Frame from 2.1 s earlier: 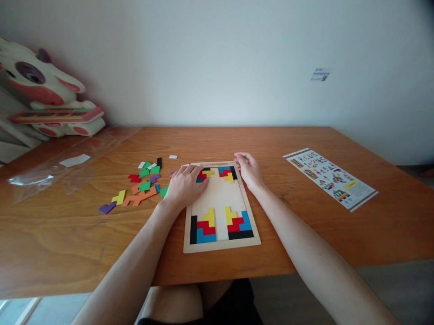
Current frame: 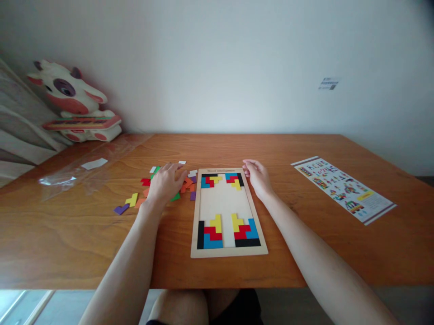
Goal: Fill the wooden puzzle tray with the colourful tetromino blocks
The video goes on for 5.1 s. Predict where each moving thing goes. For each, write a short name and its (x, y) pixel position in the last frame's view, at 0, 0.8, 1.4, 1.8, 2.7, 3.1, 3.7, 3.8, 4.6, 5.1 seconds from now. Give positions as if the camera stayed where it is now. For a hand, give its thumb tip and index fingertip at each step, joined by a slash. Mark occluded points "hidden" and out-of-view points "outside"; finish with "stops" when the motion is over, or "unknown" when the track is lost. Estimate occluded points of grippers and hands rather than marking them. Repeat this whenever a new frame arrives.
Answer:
left hand: (184, 171)/(183, 167) (192, 183)/(190, 177) (185, 178)/(186, 170) (175, 170)/(176, 168) (182, 179)/(184, 174) (180, 179)/(181, 173) (177, 172)/(175, 170) (178, 174)/(171, 172) (178, 174)/(179, 172) (180, 176)/(181, 173)

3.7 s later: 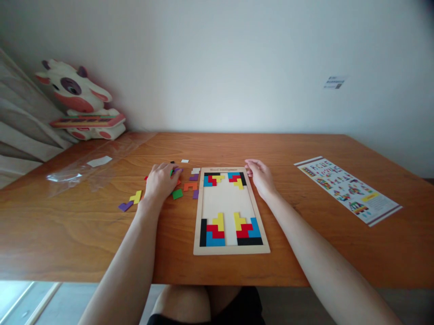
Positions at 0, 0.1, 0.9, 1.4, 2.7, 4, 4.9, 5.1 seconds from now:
purple tetromino block: (177, 170) (177, 170) (177, 170) (179, 173) (188, 168) (223, 172) (214, 165) (203, 158)
left hand: (180, 170)/(178, 168) (181, 172)/(174, 170) (181, 173)/(182, 171) (183, 175)/(183, 172) (187, 162)/(189, 160) (225, 179)/(221, 176) (217, 171)/(213, 172) (206, 163)/(201, 165)
right hand: (247, 161)/(245, 161) (247, 161)/(245, 162) (247, 161)/(245, 162) (246, 161)/(245, 162) (246, 160)/(244, 161) (225, 174)/(226, 173) (239, 161)/(236, 165) (251, 155)/(249, 159)

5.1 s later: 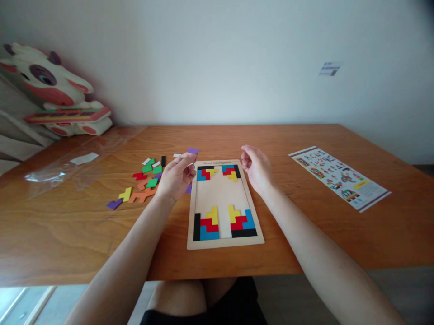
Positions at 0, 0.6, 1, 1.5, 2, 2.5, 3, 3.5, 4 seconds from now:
right hand: (244, 146)/(242, 151) (245, 147)/(248, 152) (245, 147)/(248, 152) (244, 149)/(247, 152) (243, 150)/(245, 153) (242, 151)/(243, 155) (238, 153)/(241, 158) stops

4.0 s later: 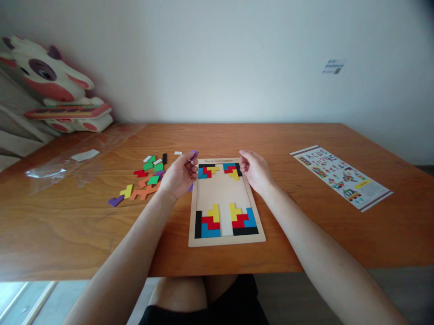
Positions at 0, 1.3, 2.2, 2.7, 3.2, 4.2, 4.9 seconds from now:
right hand: (239, 152)/(244, 157) (234, 209)/(227, 199) (237, 224)/(229, 209) (235, 221)/(231, 210) (229, 220)/(232, 214) (227, 210)/(231, 202) (224, 218)/(227, 211)

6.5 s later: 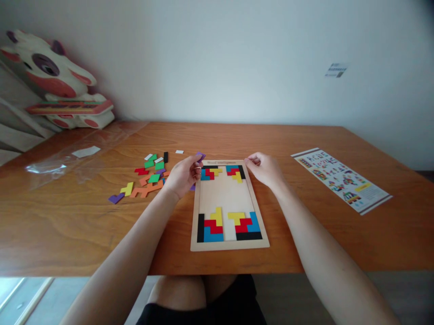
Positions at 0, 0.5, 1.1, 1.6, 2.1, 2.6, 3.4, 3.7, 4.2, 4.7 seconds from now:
yellow T-shaped block: (237, 178) (238, 178) (239, 183) (240, 189) (239, 191) (235, 184) stops
right hand: (245, 160)/(247, 162) (236, 177)/(238, 171) (235, 181)/(243, 172) (241, 196)/(236, 184) (242, 200)/(236, 187) (233, 190)/(244, 188) (235, 193)/(238, 183) (234, 189)/(238, 179) (237, 173)/(236, 170) (236, 172)/(238, 171)

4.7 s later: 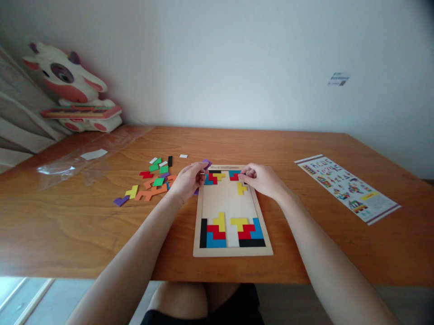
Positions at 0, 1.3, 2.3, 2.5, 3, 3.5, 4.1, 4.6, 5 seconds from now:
purple tetromino block: (207, 163) (207, 164) (207, 164) (208, 164) (208, 164) (208, 165) (208, 165) (198, 157) (186, 165)
left hand: (210, 162)/(206, 169) (211, 163)/(207, 168) (210, 163)/(207, 169) (211, 163)/(207, 169) (211, 163)/(207, 169) (211, 163)/(207, 169) (211, 163)/(208, 169) (203, 158)/(198, 162) (191, 167)/(190, 162)
right hand: (239, 177)/(241, 177) (237, 192)/(241, 184) (239, 176)/(230, 176) (240, 177)/(228, 178) (250, 167)/(244, 166) (238, 199)/(239, 186) (245, 169)/(242, 168) stops

